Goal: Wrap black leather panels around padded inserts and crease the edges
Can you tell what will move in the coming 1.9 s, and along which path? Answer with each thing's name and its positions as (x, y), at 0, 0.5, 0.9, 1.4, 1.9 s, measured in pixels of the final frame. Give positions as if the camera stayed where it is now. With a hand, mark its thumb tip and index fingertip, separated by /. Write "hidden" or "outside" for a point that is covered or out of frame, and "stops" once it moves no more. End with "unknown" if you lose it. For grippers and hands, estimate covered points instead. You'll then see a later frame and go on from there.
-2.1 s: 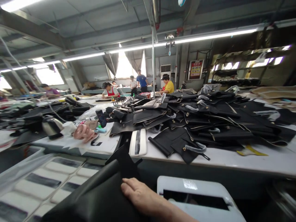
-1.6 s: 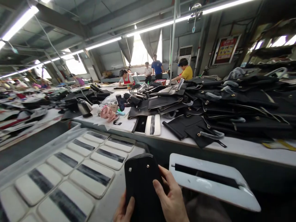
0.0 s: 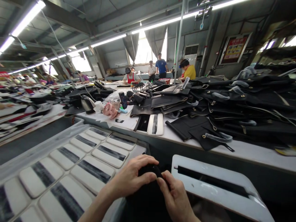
black leather panel with gold studs: (147, 197) (139, 203) (138, 205) (135, 207) (132, 212)
left hand: (153, 176)/(156, 164) (150, 177)/(154, 177) (147, 182)/(151, 178) (140, 184)/(146, 185) (141, 187)/(145, 187)
right hand: (159, 180)/(160, 188) (154, 192)/(156, 200) (153, 195)/(154, 203) (150, 195)/(151, 205) (148, 196)/(148, 204)

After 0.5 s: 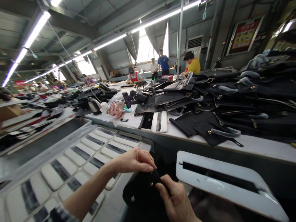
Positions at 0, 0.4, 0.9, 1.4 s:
black leather panel with gold studs: (144, 194) (143, 196) (141, 198) (138, 202)
left hand: (154, 171)/(158, 171) (151, 175)/(155, 172) (145, 177)/(151, 179) (146, 180)/(149, 180)
right hand: (159, 185)/(161, 193) (157, 188)/(159, 195) (155, 188)/(156, 197) (153, 189)/(154, 196)

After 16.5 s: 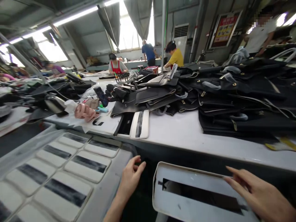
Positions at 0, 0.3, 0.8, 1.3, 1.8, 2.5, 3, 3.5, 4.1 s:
white slotted tray mold: (201, 194) (201, 194) (201, 194) (201, 194) (203, 209) (201, 211) (199, 201) (200, 198) (208, 192)
cream padded insert with black stripe: (140, 125) (140, 125) (144, 128) (174, 120) (228, 163) (207, 197) (198, 195) (200, 196) (203, 198)
left hand: (143, 162)/(140, 157) (135, 130)/(130, 127) (138, 130)/(137, 133) (134, 160)/(144, 155) (151, 181)/(157, 177) (151, 179)/(165, 178) (152, 179)/(166, 177) (151, 178)/(166, 181) (157, 177)/(153, 184)
right hand: (226, 181)/(227, 171) (175, 151)/(174, 143) (163, 141)/(166, 142) (189, 125)/(183, 121) (272, 190)/(251, 182) (216, 195)/(207, 191) (201, 190)/(183, 176) (173, 207)/(163, 183) (169, 201)/(160, 179)

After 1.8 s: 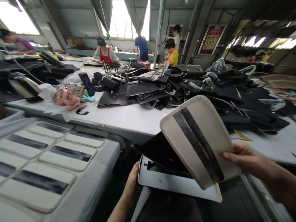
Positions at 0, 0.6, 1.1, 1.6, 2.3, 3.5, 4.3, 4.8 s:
white slotted tray mold: (178, 179) (177, 181) (176, 175) (177, 172) (183, 165) (183, 165) (183, 165) (180, 175)
cream padded insert with black stripe: (199, 143) (182, 170) (176, 170) (177, 170) (179, 171) (182, 171) (181, 172) (180, 172)
left hand: (138, 162)/(143, 160) (138, 162)/(150, 161) (139, 162)/(151, 161) (138, 161)/(151, 163) (143, 159)/(140, 165) (149, 159)/(141, 163) unknown
right hand: (222, 155)/(211, 152) (188, 166)/(183, 166) (178, 167)/(166, 157) (156, 180)/(148, 163) (153, 177)/(147, 160) (154, 171)/(151, 159) unknown

